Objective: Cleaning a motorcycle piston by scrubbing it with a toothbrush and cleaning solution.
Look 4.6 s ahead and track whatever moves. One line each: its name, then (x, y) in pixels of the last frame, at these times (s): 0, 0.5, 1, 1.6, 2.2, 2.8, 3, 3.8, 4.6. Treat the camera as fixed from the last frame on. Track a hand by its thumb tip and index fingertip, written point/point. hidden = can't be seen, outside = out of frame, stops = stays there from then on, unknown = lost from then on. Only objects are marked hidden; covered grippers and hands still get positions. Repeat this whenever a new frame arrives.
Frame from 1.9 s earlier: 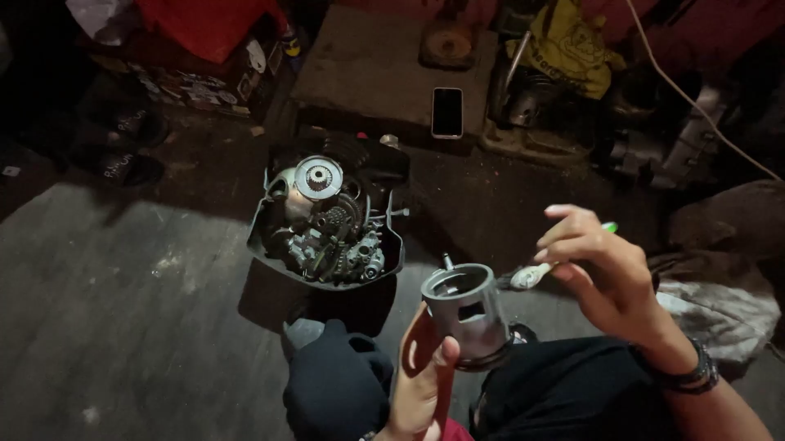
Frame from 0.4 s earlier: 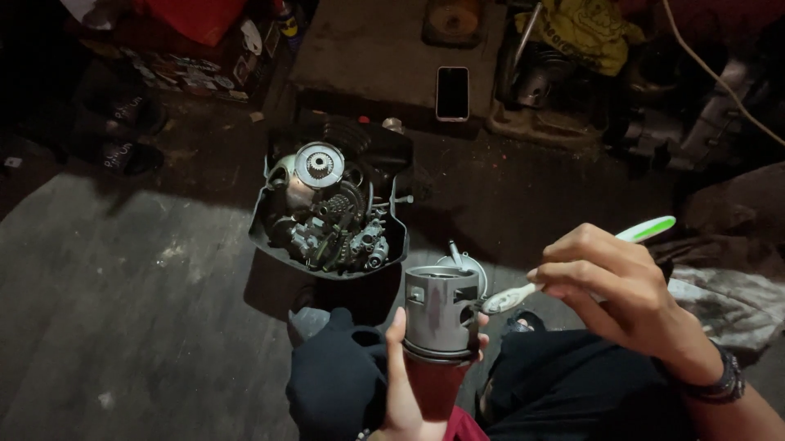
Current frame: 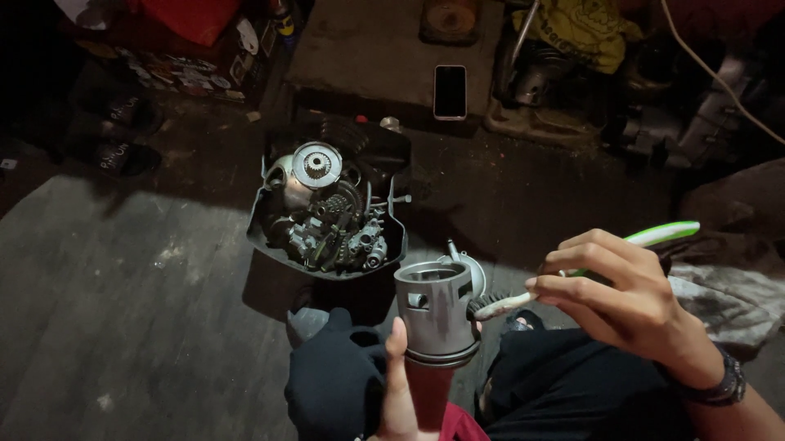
silver motorcycle piston: (437, 314) (438, 317) (436, 307) (447, 312) (466, 324) (467, 320) (473, 314) (492, 328) (458, 336)
green and white toothbrush: (583, 266) (576, 266) (566, 263) (603, 279) (559, 303) (565, 281) (571, 285) (581, 280) (597, 267)
left hand: (394, 326)/(443, 299) (397, 334)/(444, 303) (420, 339)/(425, 305) (421, 337)/(440, 309) (467, 380)/(431, 291) (471, 371)/(432, 295) (475, 370)/(441, 285) (487, 389)/(469, 295) (460, 371)/(454, 348)
right hand: (541, 298)/(534, 282) (535, 293)/(526, 280) (520, 285)/(513, 270) (532, 288)/(511, 293) (522, 310)/(522, 321) (524, 301)/(527, 296) (528, 296)/(536, 298) (541, 295)/(565, 312) (535, 301)/(527, 290)

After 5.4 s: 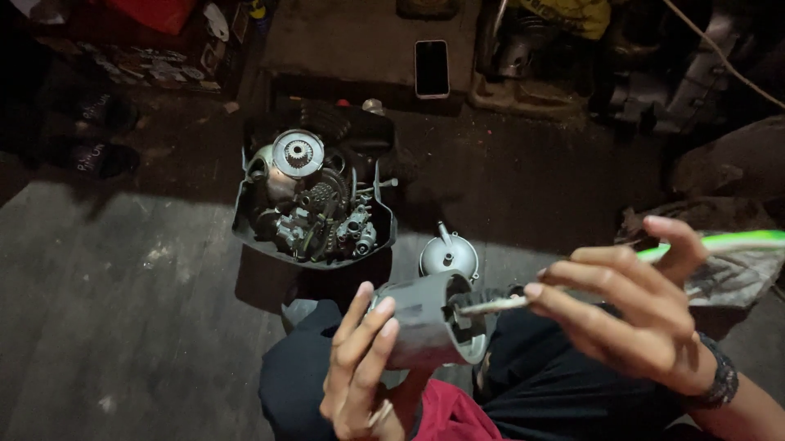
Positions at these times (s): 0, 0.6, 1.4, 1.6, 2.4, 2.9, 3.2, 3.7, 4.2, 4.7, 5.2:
silver motorcycle piston: (432, 320) (449, 322) (444, 331) (444, 328) (442, 326) (426, 309) (434, 309) (421, 310) (428, 309) (429, 310) (443, 312)
green and white toothbrush: (619, 265) (620, 279) (620, 289) (620, 287) (574, 281) (522, 314) (502, 320) (507, 329) (528, 316) (533, 328) (550, 294)
left hand: (440, 353)/(399, 326) (467, 363)/(426, 304) (433, 364)/(413, 320) (442, 358)/(418, 327) (423, 340)/(396, 299) (450, 319)/(399, 297) (440, 313)/(420, 299) (444, 315)/(395, 296) (452, 321)/(405, 296) (448, 315)/(404, 295) (467, 327)/(421, 287)
right hand: (535, 288)/(528, 291) (526, 292)/(499, 308) (530, 307)/(522, 305) (524, 293)/(510, 294) (531, 298)/(532, 280) (516, 333)/(494, 291) (495, 333)/(476, 291) (510, 344)/(470, 307) (504, 327)/(462, 300) (521, 348)/(456, 311) (532, 323)/(491, 312)

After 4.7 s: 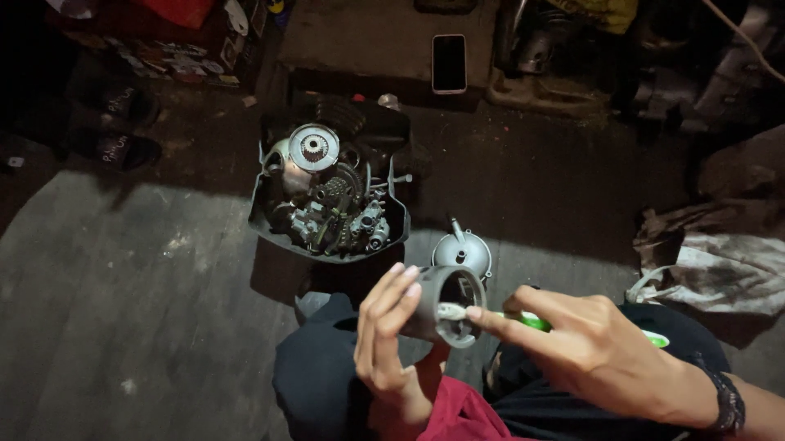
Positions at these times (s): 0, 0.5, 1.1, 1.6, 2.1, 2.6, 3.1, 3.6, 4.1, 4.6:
silver motorcycle piston: (444, 305) (458, 308) (468, 306) (446, 306) (439, 312) (417, 293) (434, 320) (433, 320) (438, 328) (415, 301)
green and white toothbrush: (548, 326) (568, 292) (574, 284) (614, 255) (532, 260) (560, 222) (528, 297) (525, 328) (542, 292) (532, 265)
left hand: (462, 310)/(419, 289) (481, 323)/(436, 281) (471, 334)/(454, 279) (469, 351)/(428, 273) (405, 305)/(458, 286) (404, 308)/(410, 272) (385, 302)/(443, 281) (391, 304)/(452, 290) (399, 309)/(458, 297) (398, 312)/(401, 275)
right hand: (535, 346)/(471, 307) (548, 321)/(506, 309) (543, 315)/(513, 308) (588, 270)/(582, 241) (519, 281)/(508, 269) (556, 243)/(558, 211) (511, 312)/(483, 298) (513, 347)/(476, 341) (521, 312)/(496, 288) (538, 282)/(507, 259)

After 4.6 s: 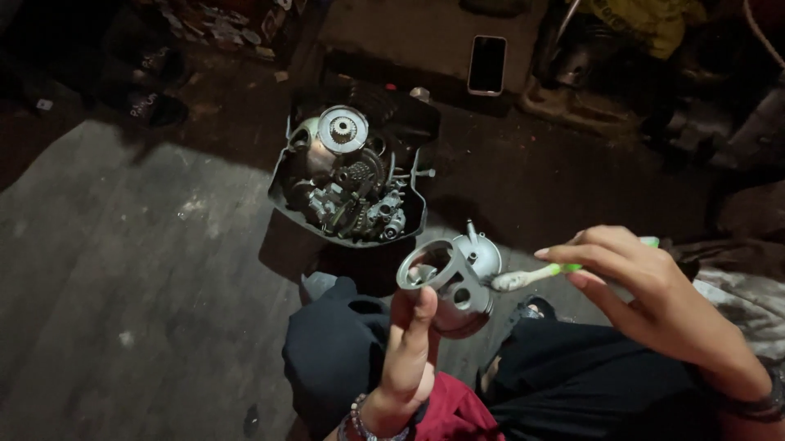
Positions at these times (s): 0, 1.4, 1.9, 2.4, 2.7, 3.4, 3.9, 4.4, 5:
silver motorcycle piston: (444, 288) (427, 298) (429, 297) (433, 299) (442, 310) (452, 316) (449, 316) (449, 320) (451, 322)
green and white toothbrush: (572, 265) (579, 277) (578, 277) (554, 303) (537, 300) (541, 300) (551, 298) (564, 306) (527, 325)
left hand: (428, 296)/(431, 262) (472, 338)/(414, 255) (477, 340)/(414, 257) (485, 331)/(407, 262) (496, 340)/(417, 277) (500, 344)/(427, 286) (501, 347)/(425, 287) (503, 355)/(424, 284) (498, 345)/(430, 293)
right hand: (576, 282)/(547, 255) (569, 285)/(550, 275) (568, 291)/(537, 270) (546, 311)/(526, 282) (531, 311)/(518, 293) (527, 311)/(512, 295) (535, 303)/(533, 291) (557, 298)/(554, 303) (512, 327)/(511, 329)

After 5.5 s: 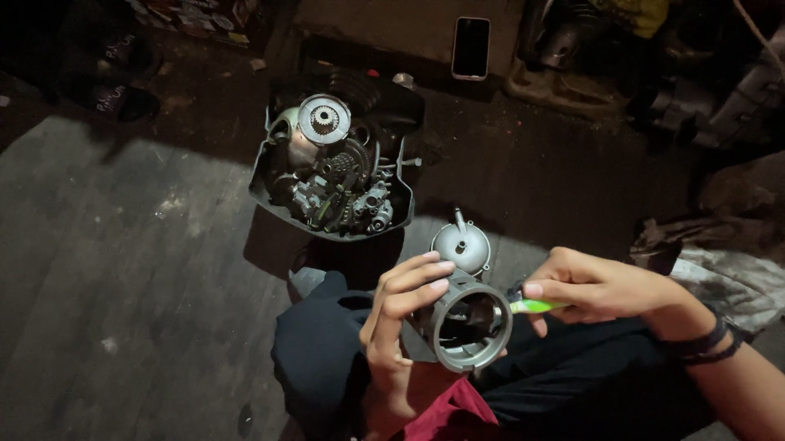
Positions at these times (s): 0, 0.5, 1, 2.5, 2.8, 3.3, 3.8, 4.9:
silver motorcycle piston: (461, 322) (424, 297) (426, 285) (419, 289) (425, 289) (414, 298) (429, 311) (452, 348)
green and white toothbrush: (546, 304) (523, 279) (514, 288) (596, 310) (599, 294) (569, 294) (529, 298) (557, 311)
left hand: (502, 341)/(447, 288) (465, 328)/(395, 255) (464, 329)/(413, 244) (458, 325)/(412, 250) (455, 328)/(414, 248) (435, 335)/(413, 258) (473, 352)/(434, 272) (485, 378)/(454, 300)
right hand: (528, 290)/(548, 337) (527, 293)/(532, 265) (550, 304)/(549, 268) (657, 322)/(644, 299) (678, 291)/(653, 273) (647, 313)/(638, 321) (546, 298)/(510, 273) (572, 313)/(551, 306)

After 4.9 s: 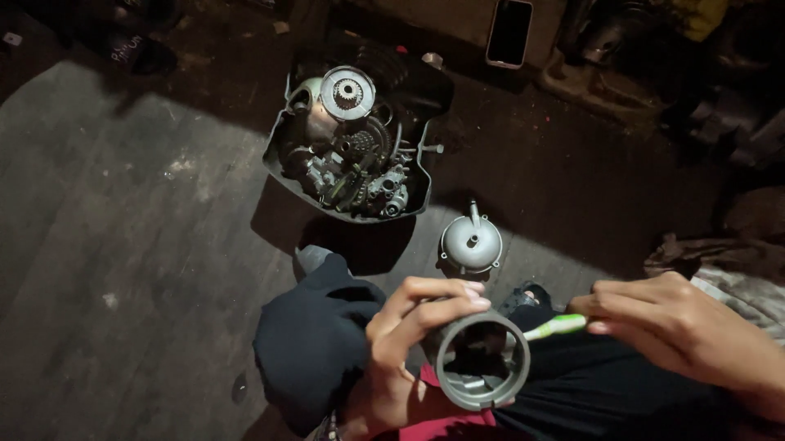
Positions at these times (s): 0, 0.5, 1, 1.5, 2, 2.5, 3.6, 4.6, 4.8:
silver motorcycle piston: (476, 355) (404, 333) (404, 297) (418, 299) (413, 300) (413, 300) (436, 302) (445, 320) (452, 322)
green and white toothbrush: (581, 322) (618, 299) (591, 258) (554, 276) (560, 289) (563, 279) (575, 283) (600, 251) (601, 267)
left hand: (509, 391)/(483, 305) (460, 362)/(398, 288) (381, 296)/(408, 237) (434, 336)/(418, 239) (449, 352)/(408, 243) (449, 349)/(404, 242) (426, 305)/(441, 248) (486, 335)/(445, 290) (471, 320)/(463, 300)
right hand: (597, 326)/(575, 316) (632, 295)/(609, 329) (592, 273)/(575, 255) (552, 287)/(545, 270) (549, 302)/(549, 286) (558, 287)/(549, 279) (567, 288)/(569, 262) (590, 268)/(583, 245) (587, 279)/(581, 258)

